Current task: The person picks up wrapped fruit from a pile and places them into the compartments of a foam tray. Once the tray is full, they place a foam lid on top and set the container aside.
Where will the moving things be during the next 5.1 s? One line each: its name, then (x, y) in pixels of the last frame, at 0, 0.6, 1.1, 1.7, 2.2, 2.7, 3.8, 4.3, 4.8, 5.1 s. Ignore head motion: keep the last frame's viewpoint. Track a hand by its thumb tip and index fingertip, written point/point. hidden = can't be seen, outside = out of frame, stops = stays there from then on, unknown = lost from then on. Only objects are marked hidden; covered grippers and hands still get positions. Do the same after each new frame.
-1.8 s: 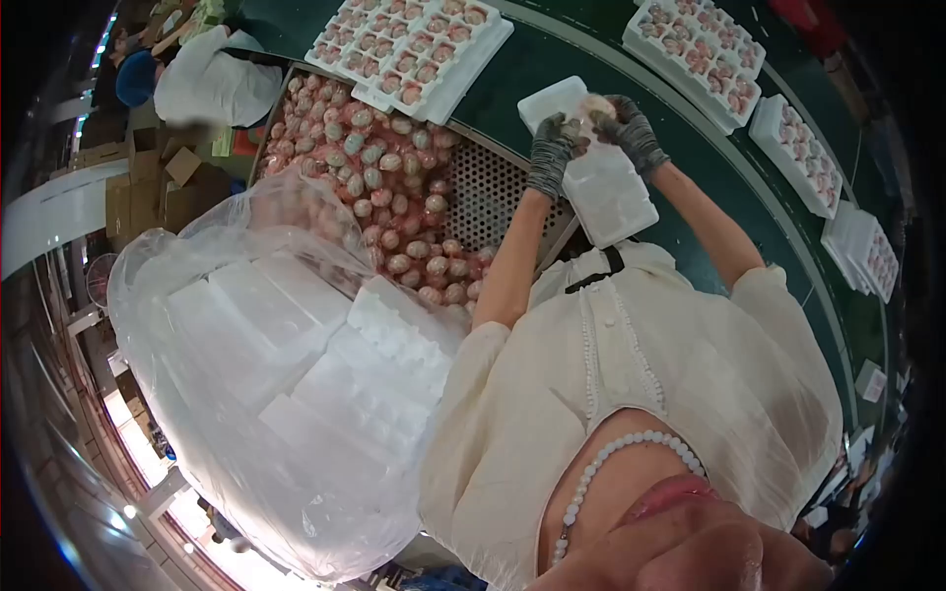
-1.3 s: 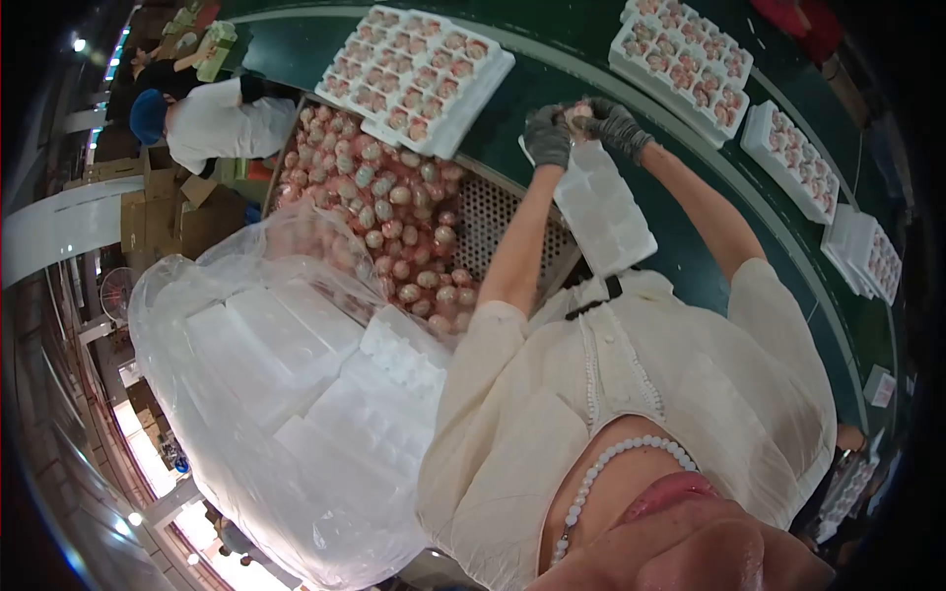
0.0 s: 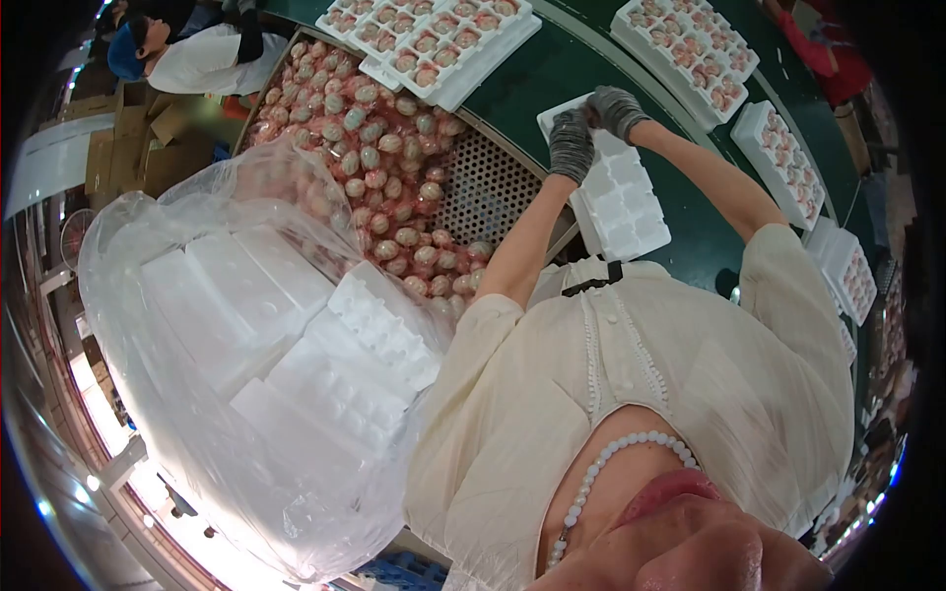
red-wrapped oval fruit: (588, 112) (616, 125) (622, 138) stops
red-wrapped oval fruit: hidden hidden (446, 181) (601, 184) (630, 198) (603, 171) (592, 180) (612, 198) (616, 218) (616, 218)
red-wrapped oval fruit: hidden hidden hidden hidden hidden hidden hidden (439, 259) (633, 273) (625, 255)
left hand: (584, 129)/(588, 118) (492, 172)/(471, 162) (452, 182)/(444, 178) (599, 207)/(595, 173) (601, 191)/(612, 182) (585, 161)/(585, 146) (539, 203)/(536, 193) (447, 257)/(444, 252) (621, 258)/(624, 251) (612, 246)/(610, 236)
right hand: (594, 117)/(593, 108) (622, 140)/(619, 127) (626, 167)/(622, 148) (600, 177)/(602, 165) (627, 214)/(636, 181) (599, 183)/(609, 163) (595, 183)/(598, 178) (613, 205)/(614, 188) (635, 291)/(644, 266) (621, 271)/(638, 244)

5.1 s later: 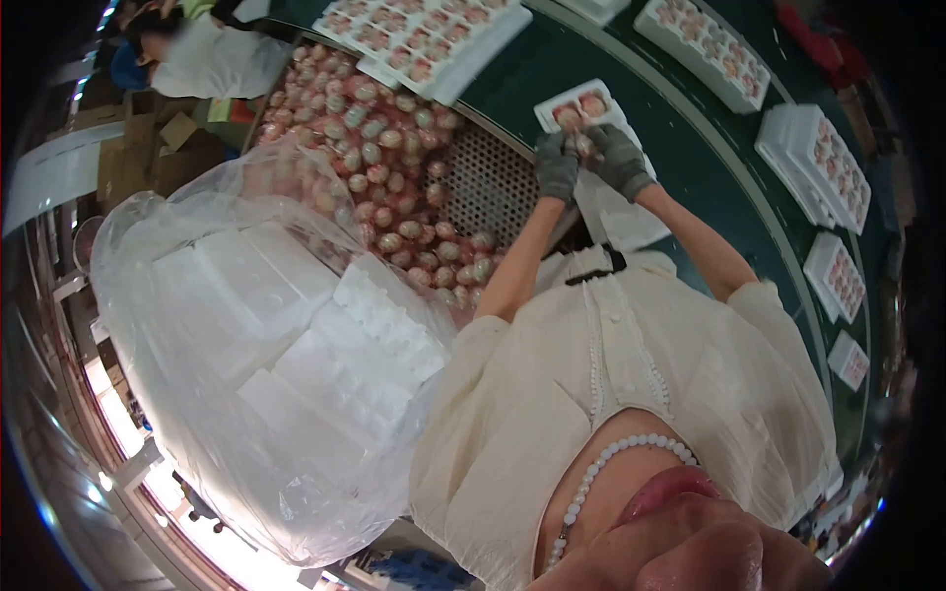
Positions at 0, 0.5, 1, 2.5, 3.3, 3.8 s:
red-wrapped oval fruit: (584, 145) (579, 142) (573, 153) (616, 181) hidden hidden
red-wrapped oval fruit: hidden hidden hidden (397, 205) (661, 212) (638, 210)
left hand: (570, 142)/(566, 136) (565, 150)/(564, 136) (569, 176)/(567, 164) (412, 206)/(410, 205) (641, 187)/(644, 181) (614, 198)/(614, 190)
right hand: (583, 158)/(588, 127) (584, 152)/(587, 136) (586, 154)/(583, 143) (627, 178)/(624, 167) (658, 231)/(673, 204) (634, 232)/(645, 203)

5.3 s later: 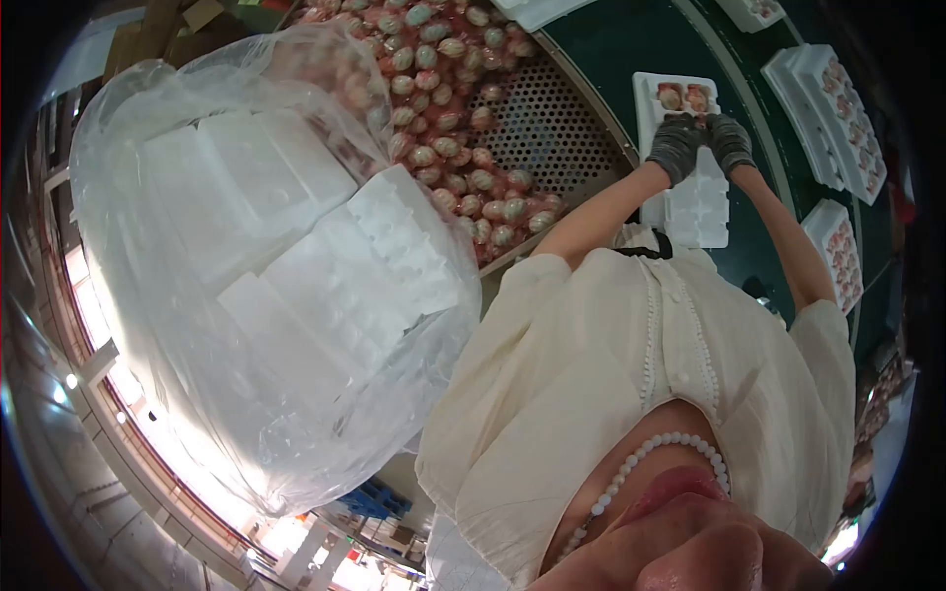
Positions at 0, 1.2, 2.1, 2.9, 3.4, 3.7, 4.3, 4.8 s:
red-wrapped oval fruit: (699, 124) (711, 142) stops
red-wrapped oval fruit: hidden (482, 42) (698, 180) (695, 181) (680, 181) (683, 186) (688, 165) (688, 165)
left hand: (693, 145)/(702, 136) (501, 44)/(490, 32) (686, 166)/(685, 155) (683, 194)/(685, 181) (677, 202)/(678, 190) (662, 168)/(662, 159) (471, 87)/(461, 69) (602, 118)/(614, 118)
right hand: (698, 130)/(707, 122) (712, 145)/(717, 135) (708, 203)/(721, 185) (693, 191)/(702, 177) (688, 189)/(690, 180) (691, 191)/(697, 186) (698, 177)/(700, 160) (678, 166)/(681, 139)

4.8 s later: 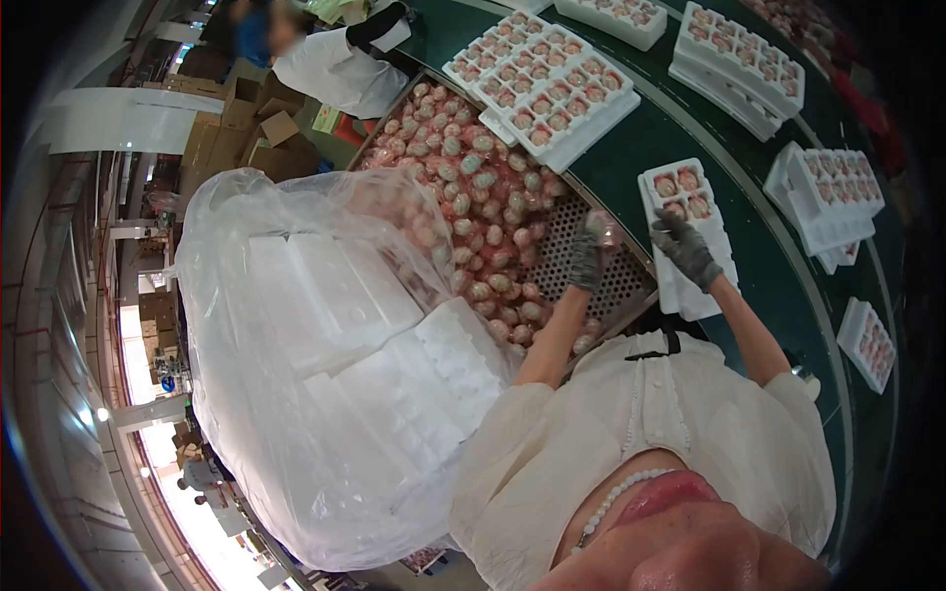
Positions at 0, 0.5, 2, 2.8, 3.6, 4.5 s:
red-wrapped oval fruit: (602, 228) (686, 259) (719, 245) (710, 249) (705, 234) (717, 247)
red-wrapped oval fruit: hidden hidden hidden hidden (584, 334) (688, 284)
left hand: (596, 222)/(605, 219) (683, 233)/(702, 248) (703, 257)/(704, 242) (701, 272)/(706, 254) (583, 342)/(582, 331) (672, 273)/(673, 268)
right hand: (657, 241)/(658, 220) (704, 261)/(690, 251) (717, 249)/(724, 233) (711, 259)/(713, 249) (701, 239)/(701, 229) (689, 310)/(698, 269)

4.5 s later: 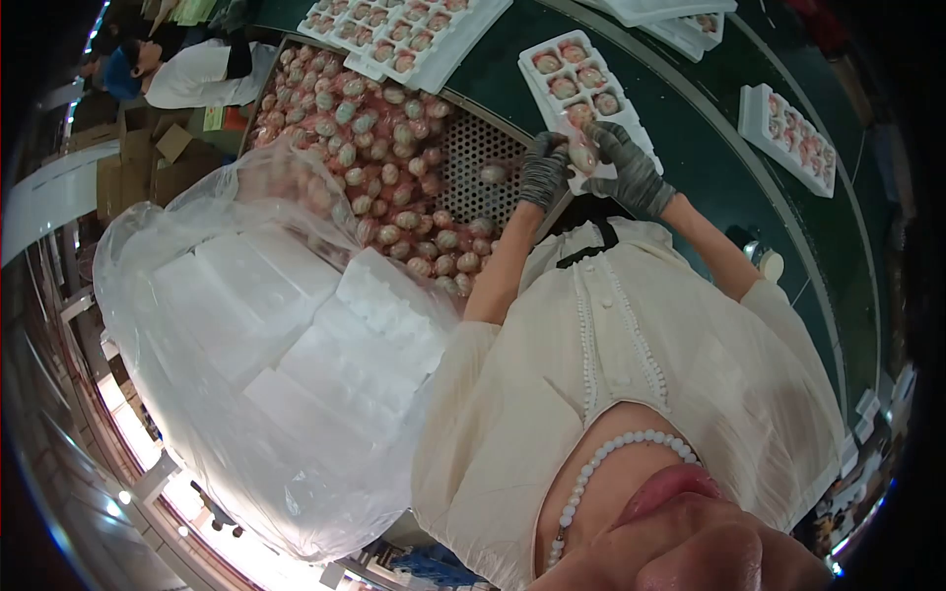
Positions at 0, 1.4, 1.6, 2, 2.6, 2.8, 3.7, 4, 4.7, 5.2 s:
red-wrapped oval fruit: (584, 154) (633, 137) stops
left hand: (564, 148)/(565, 142) (613, 135)/(609, 134) (609, 132)/(607, 132) (619, 145)/(618, 137) (618, 139)/(618, 134) (621, 145)/(621, 131) (620, 146)/(620, 133) (620, 149)/(619, 136) (624, 145)/(625, 137) (617, 155)/(622, 145)
right hand: (590, 181)/(585, 134) (639, 152)/(645, 128) (645, 154)/(652, 129) (638, 143)/(645, 133) (639, 147)/(636, 133) (634, 140)/(638, 131) (645, 141)/(644, 128) (646, 160)/(645, 149) (631, 136)/(638, 128) (633, 140)/(636, 133)

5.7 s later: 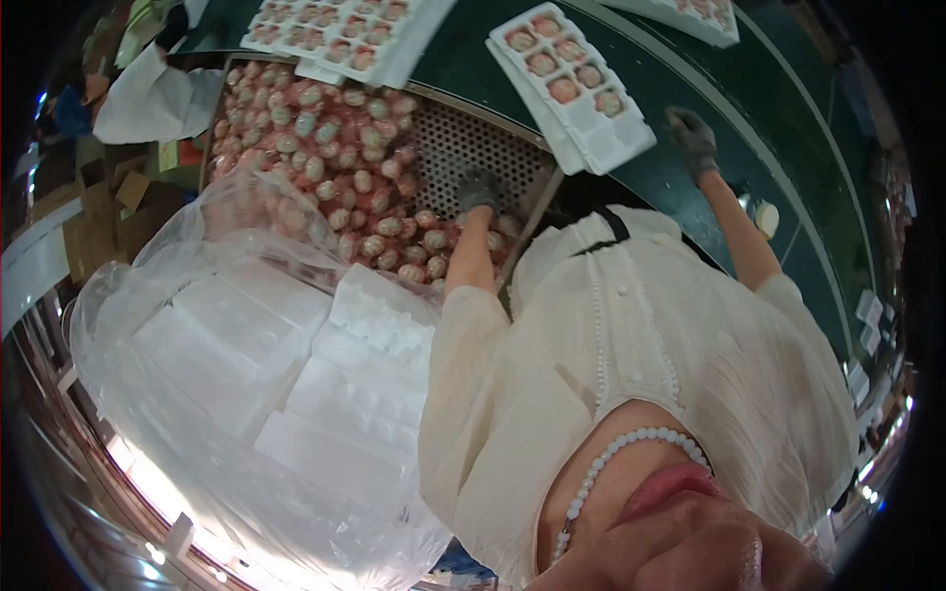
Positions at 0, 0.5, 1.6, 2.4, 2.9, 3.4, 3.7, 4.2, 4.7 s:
red-wrapped oval fruit: (488, 169) (505, 153) (590, 123) (592, 116) (586, 117) (581, 118) (585, 116) (583, 115) (581, 107)
left hand: (493, 184)/(486, 171) (482, 146)/(498, 144) (579, 128)/(578, 125) (583, 133)/(576, 116) (587, 140)/(587, 128) (588, 139)/(585, 123) (583, 150)/(579, 133) (585, 141)/(583, 129) (519, 182)/(509, 164)
right hand: (671, 115)/(668, 109) (584, 150)/(576, 114) (604, 133)/(594, 109) (598, 118)/(595, 102) (595, 125)/(591, 106) (584, 116)/(586, 111) (600, 118)/(597, 104) (591, 121)/(581, 111) (583, 104)/(575, 96)

